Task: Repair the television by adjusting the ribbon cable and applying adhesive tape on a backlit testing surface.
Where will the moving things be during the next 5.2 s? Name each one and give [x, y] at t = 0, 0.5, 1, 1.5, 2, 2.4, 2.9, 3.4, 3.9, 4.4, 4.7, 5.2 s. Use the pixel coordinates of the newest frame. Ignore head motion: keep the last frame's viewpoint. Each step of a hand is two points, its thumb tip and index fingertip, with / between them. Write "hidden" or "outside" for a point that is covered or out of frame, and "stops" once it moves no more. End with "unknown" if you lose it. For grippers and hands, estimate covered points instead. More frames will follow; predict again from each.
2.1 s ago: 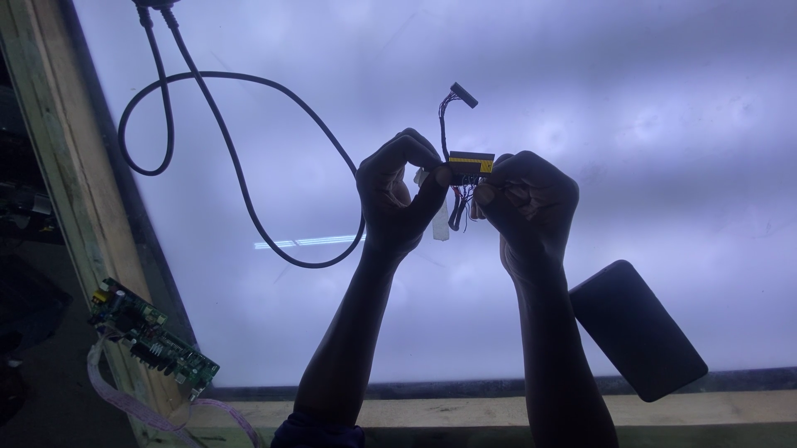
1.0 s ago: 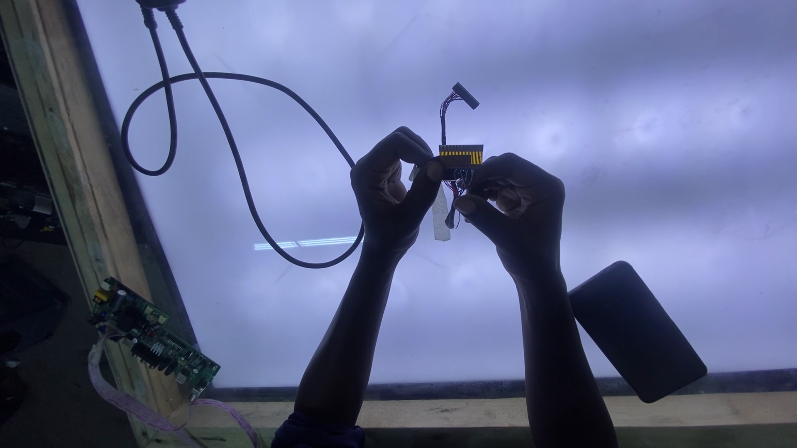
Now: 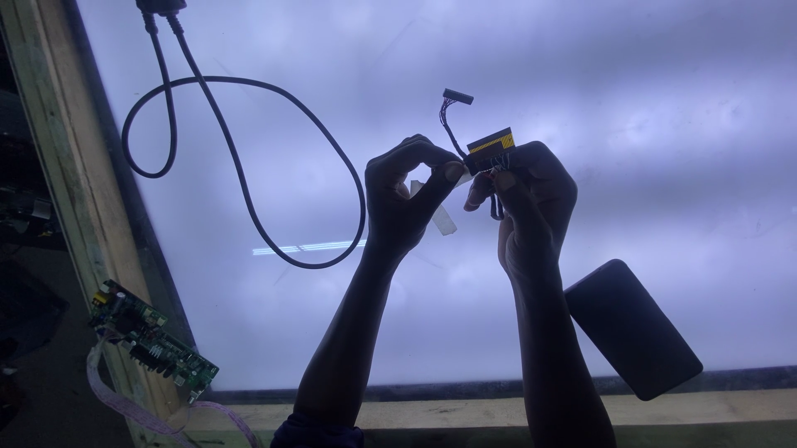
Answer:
wire cable with black and yellow connector: [489, 149] [493, 146] [487, 146] [485, 146] [472, 156] [468, 159] [470, 161] [483, 151] [493, 145] stops
strip of white adhesive tape: [440, 217] [443, 217] [425, 177] [425, 179] [444, 209] [446, 212] [445, 211] [445, 212] [430, 181] stops
left hand: [460, 164]/[462, 165] [465, 160]/[469, 161] [473, 165]/[469, 159] [474, 165]/[470, 161] [453, 149]/[458, 143] [455, 154]/[454, 149] [454, 154]/[455, 149] [460, 155]/[463, 152] [473, 167]/[472, 163] stops
right hand: [503, 172]/[490, 159] [489, 160]/[488, 162] [483, 162]/[482, 166] [482, 163]/[484, 169] [474, 166]/[477, 174] [464, 173]/[473, 177] [468, 174]/[475, 180] [481, 165]/[484, 173] [493, 161]/[492, 169] [494, 162]/[493, 171] stops

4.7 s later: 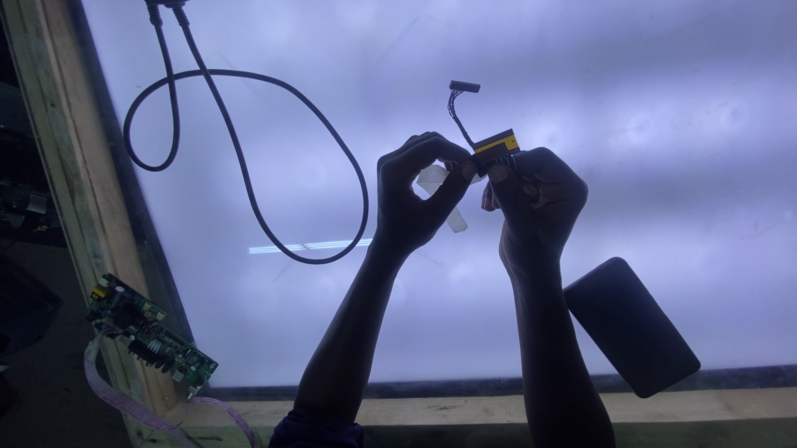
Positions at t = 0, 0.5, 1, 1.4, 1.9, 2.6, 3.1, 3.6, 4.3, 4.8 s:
wire cable with black and yellow connector: [496, 148] [496, 149] [490, 151] [486, 152] [490, 150] [532, 127] [537, 125] [507, 139] [550, 129] [513, 137]
strip of white adhesive tape: [432, 180] [432, 180] [430, 178] [429, 179] [430, 176] [473, 167] [465, 185] [458, 203] [437, 163] [447, 159]
left hand: [475, 164]/[474, 164] [474, 164]/[474, 164] [472, 163]/[476, 157] [471, 165]/[475, 154] [469, 161]/[472, 158] [470, 155]/[470, 166] [445, 154]/[447, 189] [464, 155]/[480, 151] [332, 124]/[374, 163] [483, 155]/[479, 130]
right hand: [493, 164]/[495, 171] [492, 166]/[494, 174] [482, 165]/[489, 174] [477, 166]/[491, 167] [484, 163]/[493, 168] [526, 145]/[516, 162] [532, 144]/[519, 163] [503, 158]/[498, 167] [543, 146]/[530, 163] [508, 152]/[507, 166]

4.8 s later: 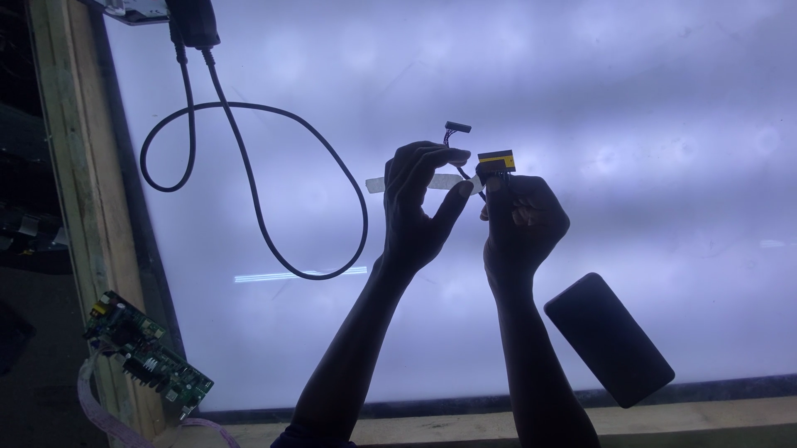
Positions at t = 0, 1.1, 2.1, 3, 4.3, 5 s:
wire cable with black and yellow connector: [496, 163] [473, 172] [486, 214] [480, 211] [476, 215] [474, 216]
strip of white adhesive tape: [438, 182] [376, 183] [384, 155] stops
left hand: [470, 179]/[466, 157] [457, 183]/[458, 180] [453, 209]/[467, 208] [448, 205]/[462, 205] [447, 209]/[460, 209] [444, 211]/[459, 210]
right hand: [492, 177]/[491, 189] [473, 185]/[467, 194] [480, 237]/[498, 217] [477, 237]/[491, 216] [467, 240]/[479, 219] [466, 240]/[476, 220]

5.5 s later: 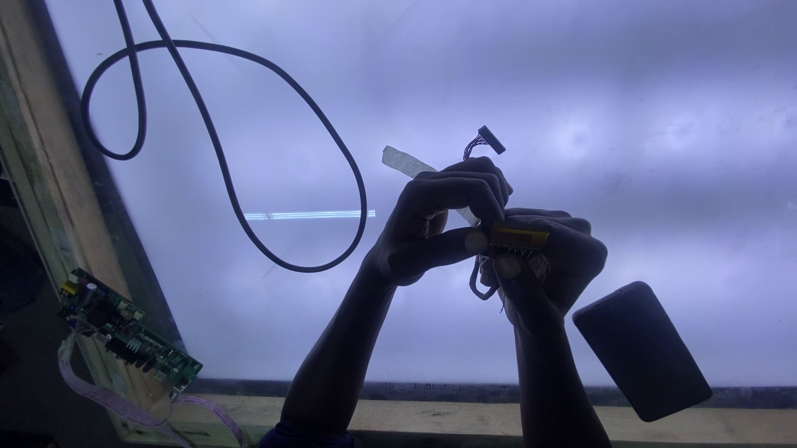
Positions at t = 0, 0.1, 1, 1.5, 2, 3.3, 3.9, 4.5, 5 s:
wire cable with black and yellow connector: [518, 238] [519, 239] [518, 239] [517, 233] [516, 231] [518, 227] [521, 225] [543, 174] [508, 140]
strip of white adhesive tape: [411, 164] [411, 165] [413, 167] [413, 165] [413, 163] [415, 160] [417, 159] [475, 194] [438, 198]
left hand: [486, 241]/[504, 236] [487, 241]/[504, 235] [486, 243]/[505, 235] [488, 238]/[504, 232] [484, 237]/[503, 230] [487, 235]/[508, 227] [491, 234]/[510, 226] [470, 186]/[469, 192] [419, 146]/[438, 149]
right hand: [502, 262]/[514, 234] [501, 262]/[513, 234] [502, 256]/[515, 234] [506, 261]/[514, 242] [511, 255]/[514, 242] [528, 235]/[518, 236] [535, 228]/[518, 237] [557, 186]/[519, 205] [520, 154]/[488, 168]

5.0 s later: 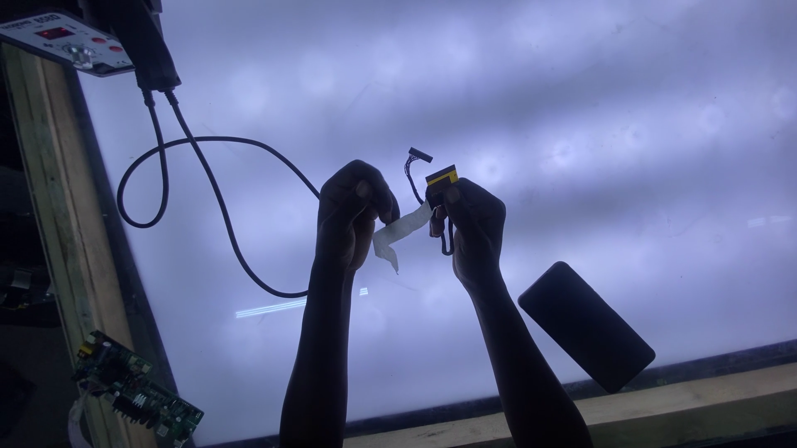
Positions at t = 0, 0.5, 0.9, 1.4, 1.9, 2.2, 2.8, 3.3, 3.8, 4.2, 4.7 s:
wire cable with black and yellow connector: [442, 182] [440, 177] [440, 176] [443, 174] [441, 176] [439, 177] [441, 178] [439, 177] [419, 159] [431, 160] [429, 162]
strip of white adhesive tape: [394, 231] [418, 233] [416, 234] [415, 234] [417, 235] [418, 233] [419, 234] [420, 234] [412, 212] [418, 208] [421, 208]
left hand: [373, 192]/[390, 194] [424, 191]/[427, 182] [424, 191]/[428, 183] [424, 191]/[428, 184] [428, 194]/[431, 187] [429, 193]/[429, 187] [428, 193]/[428, 189] [431, 191]/[427, 187] [413, 172]/[407, 172] [423, 175]/[419, 161] [424, 175]/[419, 165]
right hand: [452, 191]/[431, 205] [448, 186]/[431, 200] [448, 184]/[432, 199] [450, 184]/[434, 200] [446, 186]/[431, 203] [446, 187]/[430, 202] [446, 187]/[431, 201] [444, 188]/[430, 201] [437, 183]/[429, 182] [434, 183]/[434, 177] [434, 184]/[434, 176]

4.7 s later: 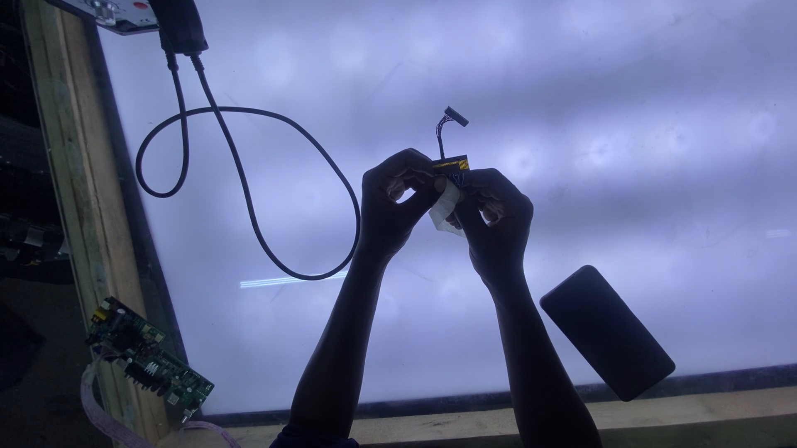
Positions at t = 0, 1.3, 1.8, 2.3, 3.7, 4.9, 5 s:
wire cable with black and yellow connector: [451, 168] [452, 172] [447, 169] [450, 172] [459, 183] [451, 179] [451, 177]
strip of white adhesive tape: [441, 214] [454, 212] [463, 212] [473, 210] [481, 213] [476, 213] [483, 210]
left hand: [445, 181]/[440, 171] [451, 186]/[442, 182] [447, 182]/[438, 179] [450, 185]/[440, 181] [457, 195]/[451, 192] [449, 187]/[441, 183] [447, 186]/[441, 181]
right hand: [455, 191]/[455, 182] [458, 185]/[467, 173] [463, 183]/[471, 180] [469, 182]/[478, 180] [459, 188]/[466, 187] [466, 181]/[467, 171] [475, 178]/[468, 175]

